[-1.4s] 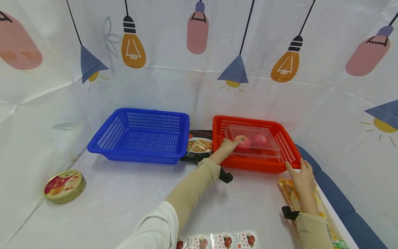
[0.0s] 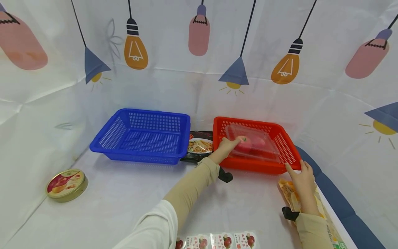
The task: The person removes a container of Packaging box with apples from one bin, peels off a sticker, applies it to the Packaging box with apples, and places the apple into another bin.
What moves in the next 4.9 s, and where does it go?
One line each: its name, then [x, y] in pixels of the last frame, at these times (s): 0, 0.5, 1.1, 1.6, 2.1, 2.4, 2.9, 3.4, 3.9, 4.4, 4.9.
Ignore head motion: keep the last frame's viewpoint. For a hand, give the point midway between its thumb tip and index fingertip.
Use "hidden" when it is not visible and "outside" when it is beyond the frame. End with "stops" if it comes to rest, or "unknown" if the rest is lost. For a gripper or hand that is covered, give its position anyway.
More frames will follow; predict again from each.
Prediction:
clear plastic box with two apples: [252, 142] [255, 136] [250, 132] [232, 141] [214, 159] [207, 170] [204, 181] [203, 187] [203, 191] stops
left hand: [234, 139] [236, 133] [224, 133] [199, 148] [179, 168] [172, 177] [167, 187] [167, 193] [168, 199] stops

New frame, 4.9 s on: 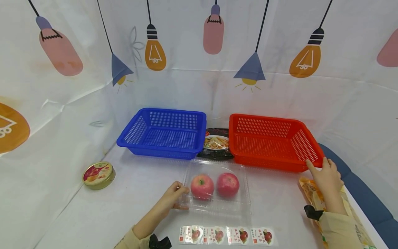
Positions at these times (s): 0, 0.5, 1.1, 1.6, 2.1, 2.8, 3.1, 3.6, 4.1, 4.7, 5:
left hand: [186, 192] [187, 192] [186, 192] [177, 194] [179, 213] [190, 232] [194, 238] [194, 241] [194, 240] [195, 243] [189, 241]
right hand: [322, 161] [322, 161] [321, 157] [291, 151] [248, 178] [205, 241] [200, 247] [202, 242] [202, 242] [199, 237] [202, 238]

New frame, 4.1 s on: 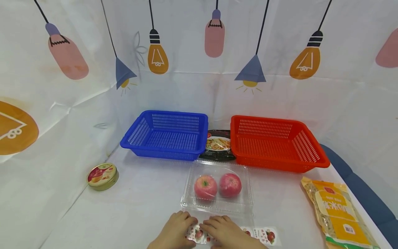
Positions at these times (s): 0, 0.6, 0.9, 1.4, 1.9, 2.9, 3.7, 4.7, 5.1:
white apple label sticker: [197, 234] [196, 236] [196, 235] [195, 238] [196, 239] [212, 230] [205, 195] [213, 180] [217, 176]
left hand: [196, 240] [198, 243] [192, 240] [188, 237] [191, 234] [186, 233] [207, 204] [212, 177] [218, 173]
right hand: [205, 242] [202, 237] [205, 237] [202, 235] [191, 238] [201, 235] [212, 201] [218, 179] [222, 174]

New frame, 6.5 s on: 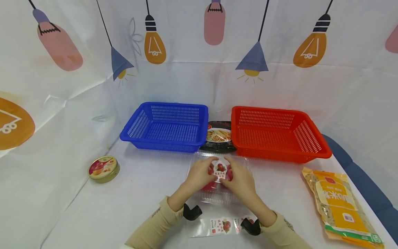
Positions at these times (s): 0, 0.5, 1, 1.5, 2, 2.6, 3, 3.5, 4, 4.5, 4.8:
clear plastic box with two apples: [219, 180] [219, 180] [219, 180] [219, 180] [219, 180] [219, 180] [219, 179] [219, 183] [217, 177] [209, 160] [205, 154]
white apple label sticker: [220, 171] [219, 172] [220, 173] [220, 175] [220, 174] [220, 173] [219, 174] [219, 179] [218, 171] [212, 154] [209, 148]
left hand: [219, 170] [218, 171] [220, 174] [219, 174] [198, 165] [192, 176] [192, 177] [190, 182] [182, 172] [160, 155] [135, 148]
right hand: [223, 170] [223, 170] [221, 173] [222, 173] [251, 170] [250, 180] [249, 180] [250, 185] [252, 178] [245, 162] [240, 157]

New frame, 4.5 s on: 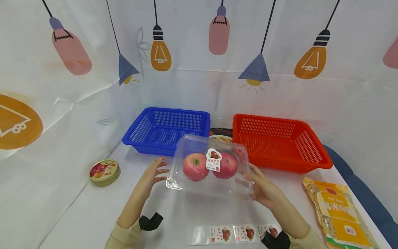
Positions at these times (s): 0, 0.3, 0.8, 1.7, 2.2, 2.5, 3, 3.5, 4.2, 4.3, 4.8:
clear plastic box with two apples: [211, 166] [207, 160] [203, 152] [187, 132] [175, 124] [169, 123] [169, 130] [170, 134] stops
white apple label sticker: [213, 160] [211, 154] [206, 146] [190, 124] [175, 116] [169, 115] [167, 123] [169, 127] stops
left hand: [162, 159] [137, 151] [126, 147] [129, 143] stops
right hand: [246, 169] [242, 163] [237, 155] [219, 133] [200, 122] [193, 122] [189, 129] stops

